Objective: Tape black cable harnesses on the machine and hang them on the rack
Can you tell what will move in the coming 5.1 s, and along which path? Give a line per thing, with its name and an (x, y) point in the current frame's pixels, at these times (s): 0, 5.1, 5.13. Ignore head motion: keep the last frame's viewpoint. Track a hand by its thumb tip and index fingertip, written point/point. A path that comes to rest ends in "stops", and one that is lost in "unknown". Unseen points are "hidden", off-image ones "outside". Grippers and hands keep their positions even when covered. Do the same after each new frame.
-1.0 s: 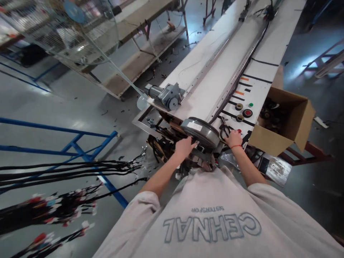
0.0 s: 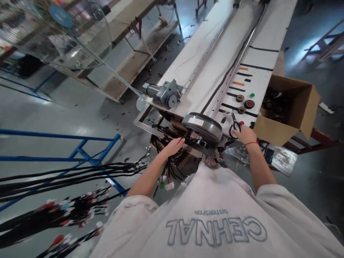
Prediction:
right hand: (233, 130)/(236, 133) outside outside

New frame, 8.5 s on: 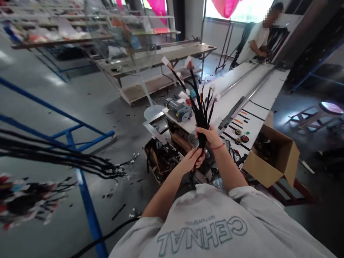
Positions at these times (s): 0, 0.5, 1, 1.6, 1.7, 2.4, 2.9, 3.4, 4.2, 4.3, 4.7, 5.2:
black cable harness with red band: (202, 140) (225, 137) (222, 159) (183, 164) (183, 167) (181, 163) (192, 144) (196, 144) (195, 146) (195, 145) (192, 147) (190, 151)
left hand: (204, 149)/(204, 154) (217, 149)/(212, 151) (189, 168)/(188, 170) (193, 157)/(196, 161) (196, 159)/(196, 165) (167, 167)/(164, 185) (187, 150)/(186, 157) (192, 147)/(190, 154) (193, 145)/(192, 151) (192, 145)/(192, 152) (188, 150)/(189, 157) (192, 155)/(192, 161)
right hand: (195, 126)/(198, 128) (221, 122)/(223, 131) (241, 132)/(235, 138) (169, 175)/(172, 183) (170, 177)/(172, 184) (194, 147)/(192, 150) (195, 145)/(193, 144) (214, 137)/(213, 144) (196, 153)/(196, 152) (196, 155)/(196, 155) (197, 154)/(199, 154) (192, 149)/(192, 152)

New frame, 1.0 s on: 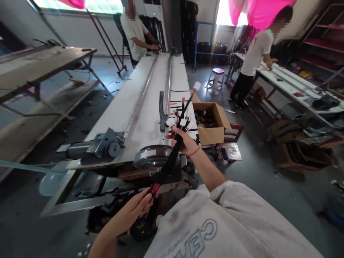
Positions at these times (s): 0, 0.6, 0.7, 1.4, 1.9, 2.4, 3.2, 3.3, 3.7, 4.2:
black cable harness with red band: (169, 163) (143, 201) (146, 202) (144, 199) (140, 171) (145, 166) (148, 166) (146, 167) (144, 173) (145, 177)
left hand: (152, 197)/(155, 197) (152, 180)/(159, 179) (157, 177)/(162, 181) (133, 218)/(147, 234) (141, 179)/(148, 185) (145, 171)/(149, 178) (145, 168)/(150, 172) (144, 169)/(151, 173) (144, 177)/(152, 180) (153, 177)/(158, 180)
right hand: (171, 126)/(172, 133) (141, 224)/(151, 224) (143, 224)/(152, 224) (148, 168)/(148, 173) (147, 166)/(145, 166) (159, 143)/(165, 148) (157, 169)/(157, 169) (158, 171)/(159, 171) (157, 171)/(159, 169) (147, 172)/(150, 175)

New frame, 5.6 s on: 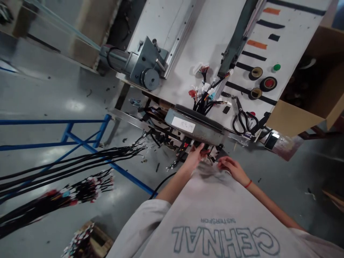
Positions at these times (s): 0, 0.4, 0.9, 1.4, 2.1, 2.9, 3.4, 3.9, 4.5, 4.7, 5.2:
left hand: (204, 142)/(199, 143) (197, 147)/(197, 148) (196, 147)/(197, 147) (197, 146)/(197, 147) (197, 146)/(198, 148) (196, 147)/(199, 148) (200, 147)/(199, 148) (201, 146)/(199, 151) (199, 147)/(201, 147) stops
right hand: (222, 161)/(219, 162) (206, 149)/(205, 147) (197, 143)/(202, 146) (202, 145)/(201, 144) (198, 142)/(202, 141) (201, 144)/(203, 143) (209, 157)/(211, 157) unknown

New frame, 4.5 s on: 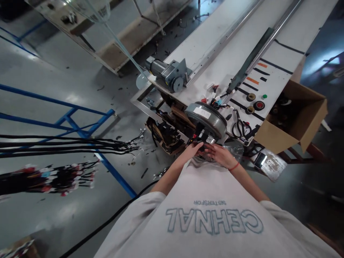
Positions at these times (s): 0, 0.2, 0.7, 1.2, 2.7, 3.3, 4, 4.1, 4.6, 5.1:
right hand: (215, 146)/(213, 148) (212, 145)/(209, 141) (208, 141)/(209, 142) (210, 141)/(211, 142) (203, 137)/(207, 137) (211, 141)/(208, 138) (213, 142)/(213, 142) (213, 143)/(213, 140) (212, 145)/(214, 140) (203, 138)/(208, 144)

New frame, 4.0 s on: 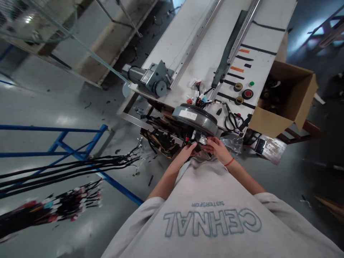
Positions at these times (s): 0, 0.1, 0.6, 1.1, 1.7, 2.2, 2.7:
left hand: (197, 142)/(198, 146) (197, 142)/(198, 146) (197, 142)/(198, 147) (197, 143)/(199, 148) (196, 142)/(194, 146) (197, 143)/(197, 144) (205, 142)/(202, 142)
right hand: (206, 140)/(207, 139) (206, 142)/(207, 138) (206, 143)/(207, 138) (195, 138)/(202, 143) (194, 137)/(198, 140) (198, 140)/(203, 145) (221, 139)/(218, 139)

